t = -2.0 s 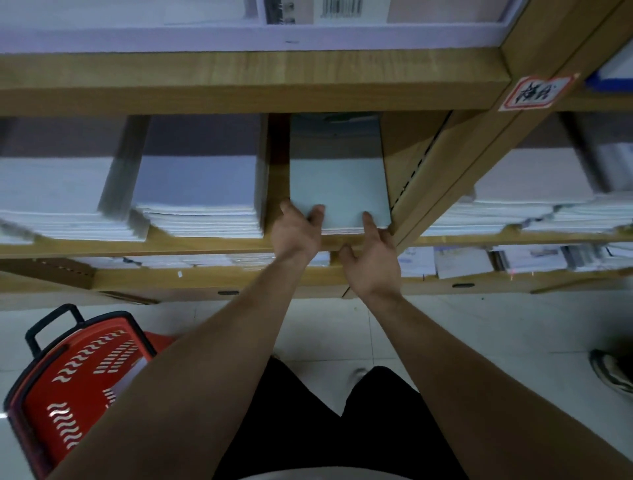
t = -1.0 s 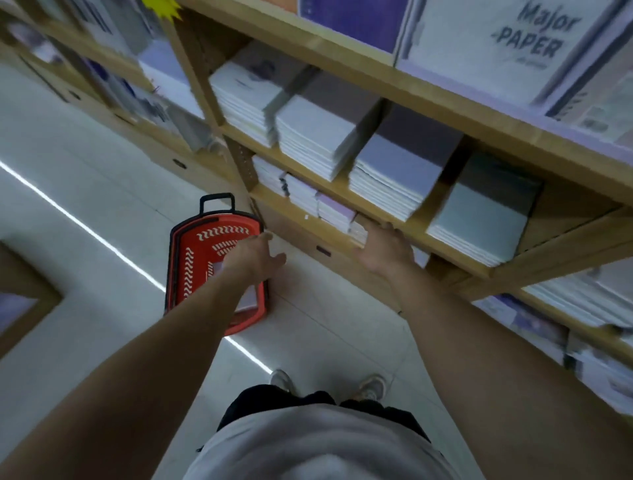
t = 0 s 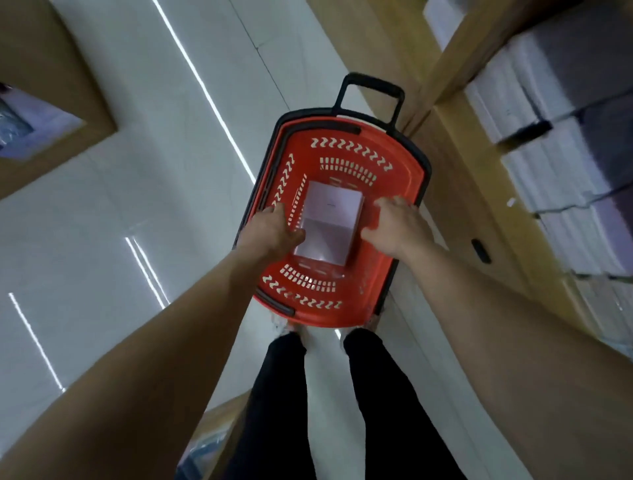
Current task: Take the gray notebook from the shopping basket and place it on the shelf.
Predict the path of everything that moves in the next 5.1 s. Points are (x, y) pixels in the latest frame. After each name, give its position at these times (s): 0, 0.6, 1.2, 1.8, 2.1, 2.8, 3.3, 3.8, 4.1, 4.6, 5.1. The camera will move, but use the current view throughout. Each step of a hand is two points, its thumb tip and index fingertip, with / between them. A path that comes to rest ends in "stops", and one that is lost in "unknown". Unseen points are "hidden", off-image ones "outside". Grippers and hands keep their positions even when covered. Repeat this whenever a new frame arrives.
gray and white notebook stack: (328, 224) (329, 222) (329, 223) (330, 224) (330, 224) (332, 227) (334, 209) (476, 215) outside hidden hidden
left hand: (310, 230)/(288, 208) (319, 231)/(303, 213) (322, 226)/(307, 214) (324, 228)/(307, 219) (326, 229)/(306, 216) (330, 226)/(308, 220) (322, 214)/(299, 201) (431, 225)/(360, 157) unknown
right hand: (362, 230)/(379, 204) (333, 233)/(359, 222) (326, 224)/(358, 219) (328, 226)/(355, 220) (332, 225)/(356, 219) (337, 225)/(351, 222) (346, 210)/(358, 204) (513, 222)/(541, 199) unknown

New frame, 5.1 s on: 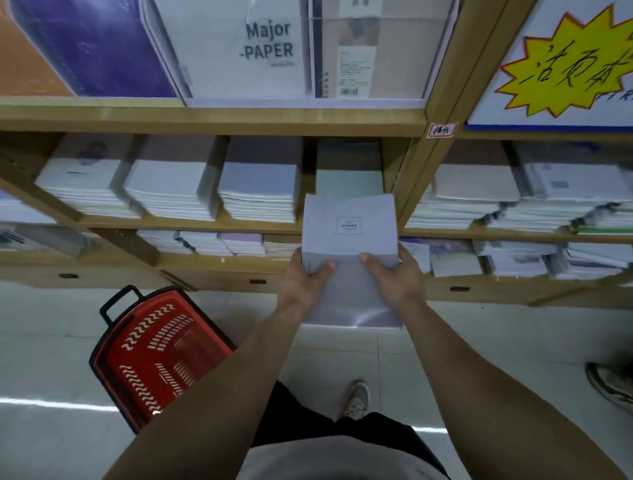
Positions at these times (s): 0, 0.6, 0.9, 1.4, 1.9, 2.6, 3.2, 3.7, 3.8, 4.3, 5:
gray and white notebook stack: (351, 257) (344, 210) (346, 207) (343, 203) (342, 178) (343, 167) (349, 163) stops
left hand: (335, 262)/(315, 251) (332, 210)/(312, 203) (330, 203)/(309, 196) (328, 217)/(308, 208) (329, 193)/(310, 190) (322, 183)/(310, 184) (331, 173)/(319, 178) (294, 189)/(289, 177) (287, 193)/(274, 174) (282, 195)/(273, 179) (242, 204)/(234, 190)
right hand: (365, 252)/(383, 244) (356, 203)/(372, 201) (362, 206)/(373, 204) (356, 220)/(369, 218) (357, 192)/(373, 194) (357, 191)/(375, 188) (359, 211)/(380, 193) (325, 191)/(342, 162) (321, 191)/(338, 165) (319, 202)/(330, 170) (288, 207)/(301, 187)

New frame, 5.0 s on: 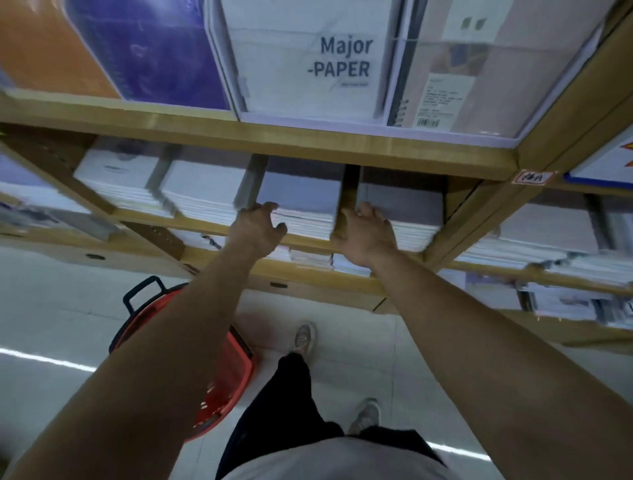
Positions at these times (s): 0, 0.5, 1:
left hand: (282, 224)/(274, 206) (221, 208)/(209, 176) (215, 203)/(212, 174)
right hand: (331, 234)/(346, 211) (275, 216)/(292, 186) (276, 213)/(289, 180)

